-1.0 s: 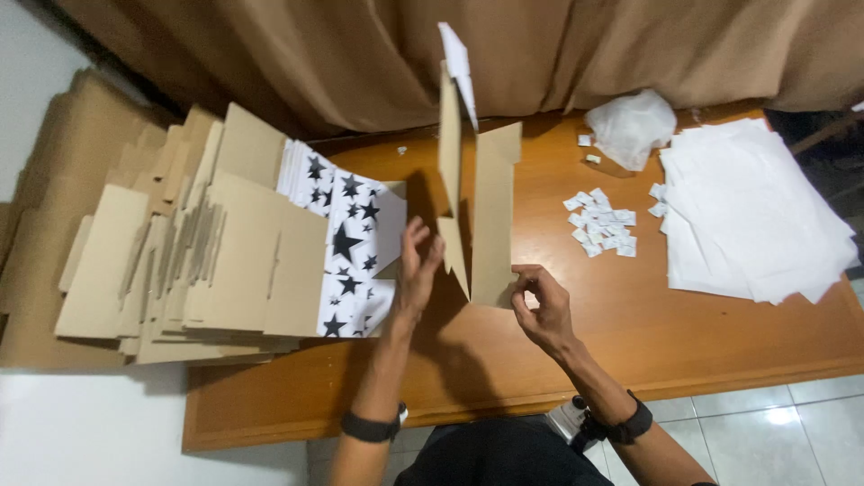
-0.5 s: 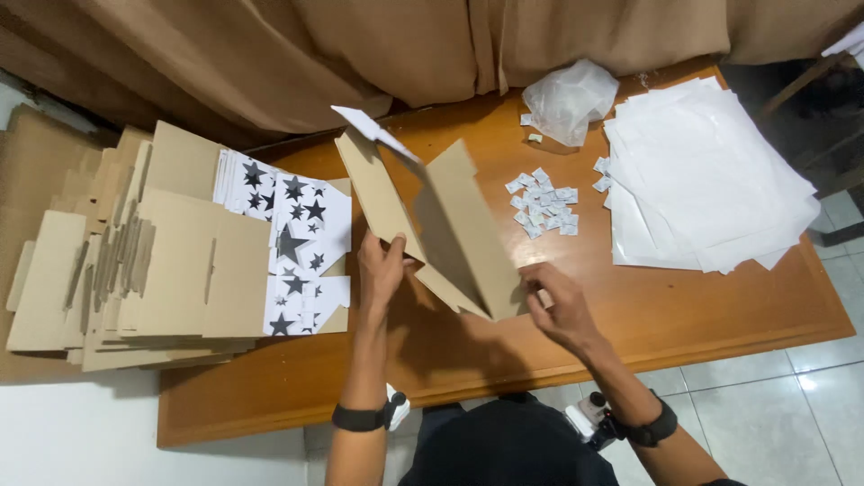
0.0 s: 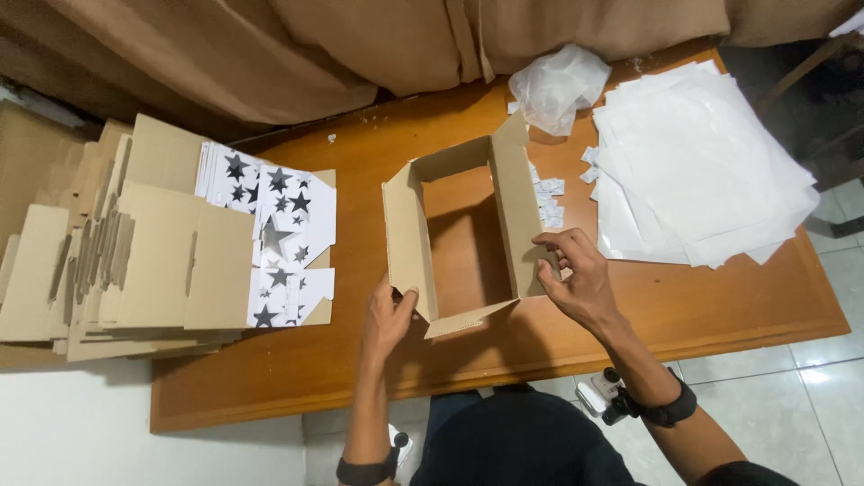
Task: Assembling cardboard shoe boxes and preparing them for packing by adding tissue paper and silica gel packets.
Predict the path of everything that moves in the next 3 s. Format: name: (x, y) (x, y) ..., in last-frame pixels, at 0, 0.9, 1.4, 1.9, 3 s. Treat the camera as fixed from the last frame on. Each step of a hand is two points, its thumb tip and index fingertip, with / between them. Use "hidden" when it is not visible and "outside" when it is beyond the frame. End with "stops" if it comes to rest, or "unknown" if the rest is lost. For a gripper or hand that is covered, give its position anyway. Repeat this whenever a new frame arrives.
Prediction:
cardboard shoe box with star print: (463, 232) (488, 262) (483, 276) (492, 280) (489, 281)
left hand: (412, 287)/(410, 273) (454, 309)/(433, 270) (460, 310)/(444, 268) (477, 326)/(465, 277) (500, 318)/(480, 283)
right hand: (542, 262)/(538, 239) (539, 287)/(530, 259) (515, 306)/(522, 262) (495, 252)/(491, 222) (502, 283)/(500, 244)

